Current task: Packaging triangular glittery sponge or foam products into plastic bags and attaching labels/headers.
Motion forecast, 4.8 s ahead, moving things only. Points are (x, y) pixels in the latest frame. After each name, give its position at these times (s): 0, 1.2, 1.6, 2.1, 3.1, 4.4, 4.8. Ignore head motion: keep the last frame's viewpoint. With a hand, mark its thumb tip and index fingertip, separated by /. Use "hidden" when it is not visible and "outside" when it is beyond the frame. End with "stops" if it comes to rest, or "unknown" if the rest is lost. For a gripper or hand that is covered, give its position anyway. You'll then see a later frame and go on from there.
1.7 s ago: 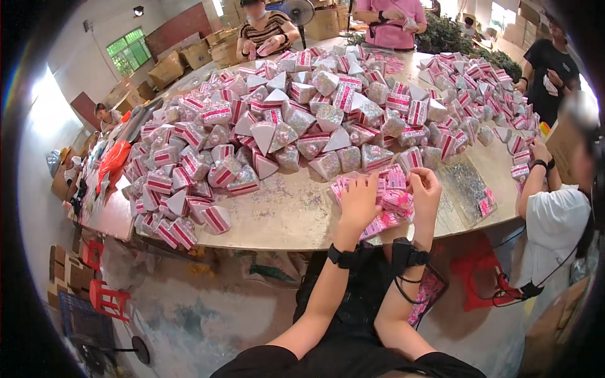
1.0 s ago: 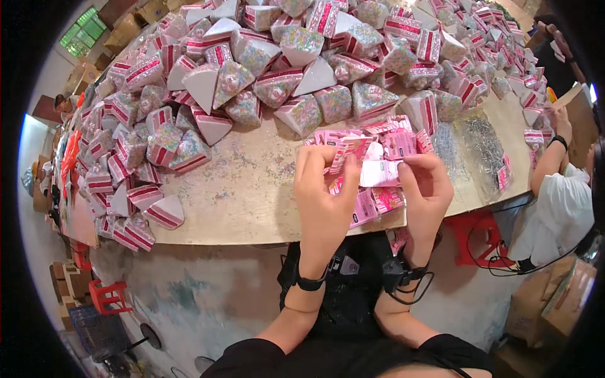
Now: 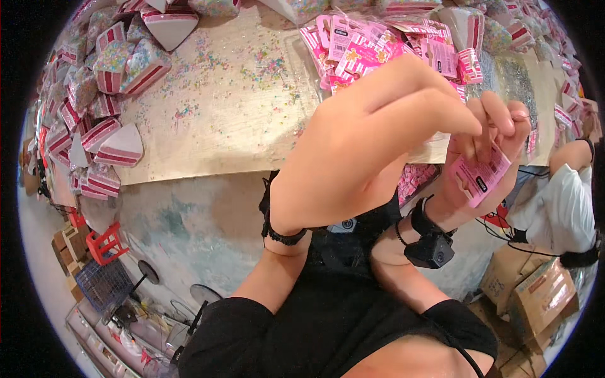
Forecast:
pink header tag: (480, 173) (452, 139) (427, 136) (432, 113) (446, 125) (472, 162) (468, 161)
glittery foam cake slice: (120, 146) (120, 146) (120, 146) (120, 146) (120, 146) (231, 76) (270, 35)
left hand: (426, 134)/(465, 124) (431, 109)/(458, 92) (420, 117)/(433, 107) (424, 119)/(411, 118) (428, 98)/(407, 100) (192, 73)/(175, 58) (281, 70)/(236, 17)
right hand: (530, 126)/(521, 117) (459, 117)/(460, 106) (442, 117)/(444, 107) (420, 122)/(446, 110) (424, 92)/(437, 86) (448, 122)/(457, 119) (445, 120)/(454, 116)

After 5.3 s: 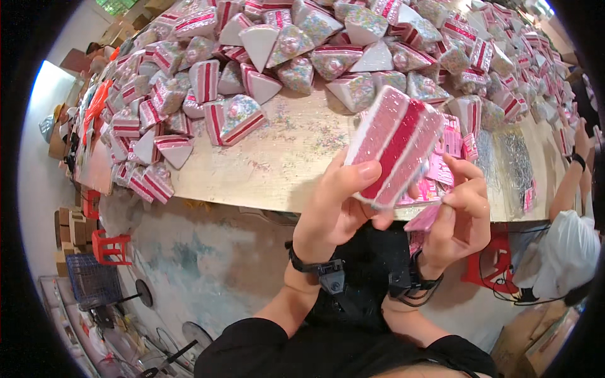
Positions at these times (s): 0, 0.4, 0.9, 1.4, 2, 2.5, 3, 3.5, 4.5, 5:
pink header tag: (423, 219) (417, 223) (414, 234) (404, 230) (402, 223) (384, 206) (420, 215) (561, 170) hidden hidden
glittery foam cake slice: (394, 146) (406, 156) (395, 176) (382, 170) (377, 166) (348, 159) (364, 172) (573, 127) hidden hidden
left hand: (352, 166)/(397, 132) (354, 142)/(404, 134) (356, 157)/(406, 159) (330, 149)/(388, 159) (354, 164)/(379, 142) (312, 138)/(359, 137) (346, 162)/(372, 140) (353, 142)/(381, 141) (319, 126)/(330, 131) (316, 113)/(328, 119)
right hand: (436, 200)/(445, 194) (434, 203)/(448, 197) (421, 220)/(440, 216) (413, 215)/(425, 210) (410, 212)/(414, 198) (397, 212)/(399, 191) (394, 213)/(403, 217) (578, 156)/(576, 150) (323, 262)/(336, 236) (327, 252)/(338, 228)

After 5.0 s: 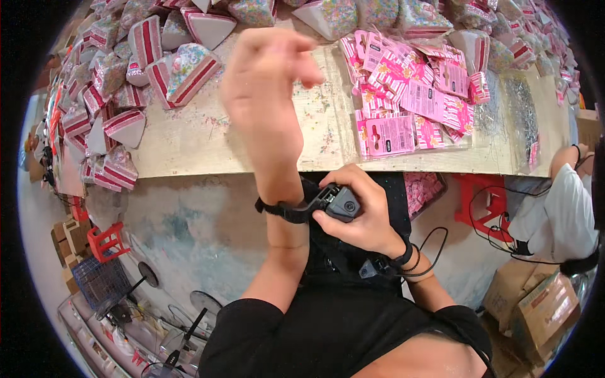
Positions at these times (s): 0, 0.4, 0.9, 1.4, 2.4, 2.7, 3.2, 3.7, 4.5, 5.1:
pink header tag: hidden hidden hidden hidden hidden hidden hidden hidden (342, 60) (326, 41)
left hand: (276, 39)/(295, 46) (209, 65)/(221, 73) (233, 56)/(258, 75) (276, 44)/(299, 63) (400, 113)/(397, 84) (391, 112)/(394, 87) (366, 126)/(367, 103) (346, 108)/(360, 98) (336, 88)/(338, 48) (320, 52)/(311, 36)
right hand: (315, 214)/(325, 183) (309, 219)/(322, 188) (316, 214)/(325, 180) (315, 211)/(326, 175) (492, 124)/(494, 108) (488, 124)/(489, 114) (464, 115)/(469, 98) (493, 93)/(497, 92) (501, 98)/(504, 85) (515, 101)/(518, 90)

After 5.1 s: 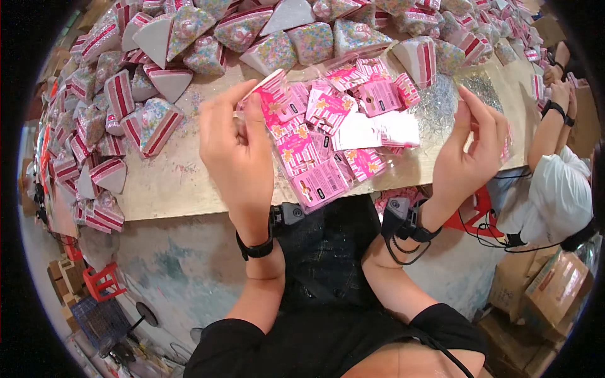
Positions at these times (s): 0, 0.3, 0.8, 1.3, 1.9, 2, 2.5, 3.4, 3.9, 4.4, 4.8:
pink header tag: (265, 87) (306, 88) (321, 118) (306, 109) (321, 113) (324, 112) (334, 109) (333, 127) (333, 126) (314, 122) (320, 124)
left hand: (259, 99)/(252, 85) (282, 103)/(262, 80) (311, 121)/(292, 87) (292, 106)/(282, 91) (318, 120)/(306, 94) (319, 119)/(313, 89) (334, 125)/(328, 88) (325, 122)/(321, 109) (323, 122)/(318, 113) (306, 120)/(292, 108) (309, 123)/(293, 111)
right hand: (463, 103)/(464, 90) (424, 103)/(426, 87) (359, 127)/(362, 111) (344, 132)/(345, 116) (347, 127)/(349, 113) (346, 127)/(349, 113) (356, 122)/(364, 112) (340, 137)/(340, 119) (337, 134)/(335, 114) (348, 117)/(344, 94) (337, 129)/(336, 113)

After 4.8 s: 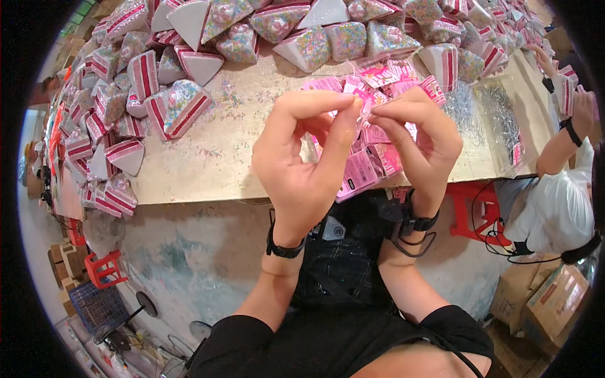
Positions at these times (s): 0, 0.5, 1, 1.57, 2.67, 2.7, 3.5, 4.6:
pink header tag: (362, 115) (371, 144) (387, 149) hidden hidden hidden (389, 131) (433, 192)
glittery foam cake slice: (185, 108) (185, 108) (185, 108) (185, 108) (185, 108) (185, 108) (185, 108) (393, 123)
left hand: (354, 112)/(342, 99) (362, 116)/(363, 110) (375, 130)/(376, 126) (377, 185)/(397, 169) (354, 124)/(347, 128) (354, 123)/(348, 127) (203, 124)/(166, 113) (405, 141)/(371, 97)
right hand: (374, 122)/(376, 107) (421, 126)/(430, 111) (388, 127)/(376, 116) (399, 195)/(388, 190) (367, 124)/(371, 114) (365, 127)/(369, 117) (401, 130)/(410, 121) (448, 152)/(462, 145)

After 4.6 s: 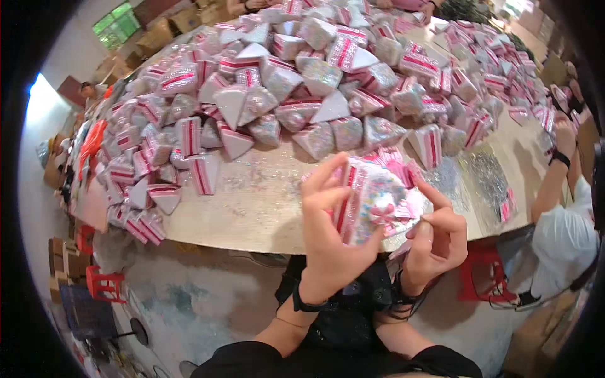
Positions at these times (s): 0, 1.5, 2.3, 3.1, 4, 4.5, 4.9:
pink header tag: (402, 249) hidden (363, 225) (372, 225) (509, 171) hidden hidden
glittery foam cake slice: (369, 200) (353, 188) (344, 191) (335, 187) (489, 110) hidden hidden
left hand: (381, 213)/(349, 184) (349, 209)/(359, 170) (349, 212)/(343, 170) (343, 203)/(329, 165) (349, 217)/(326, 164) (342, 256)/(341, 192) (352, 233)/(350, 188)
right hand: (416, 219)/(424, 212) (385, 213)/(389, 205) (380, 208)/(379, 201) (367, 201)/(369, 190) (515, 130)/(509, 137) (452, 175)/(454, 172) (437, 211)/(443, 198)

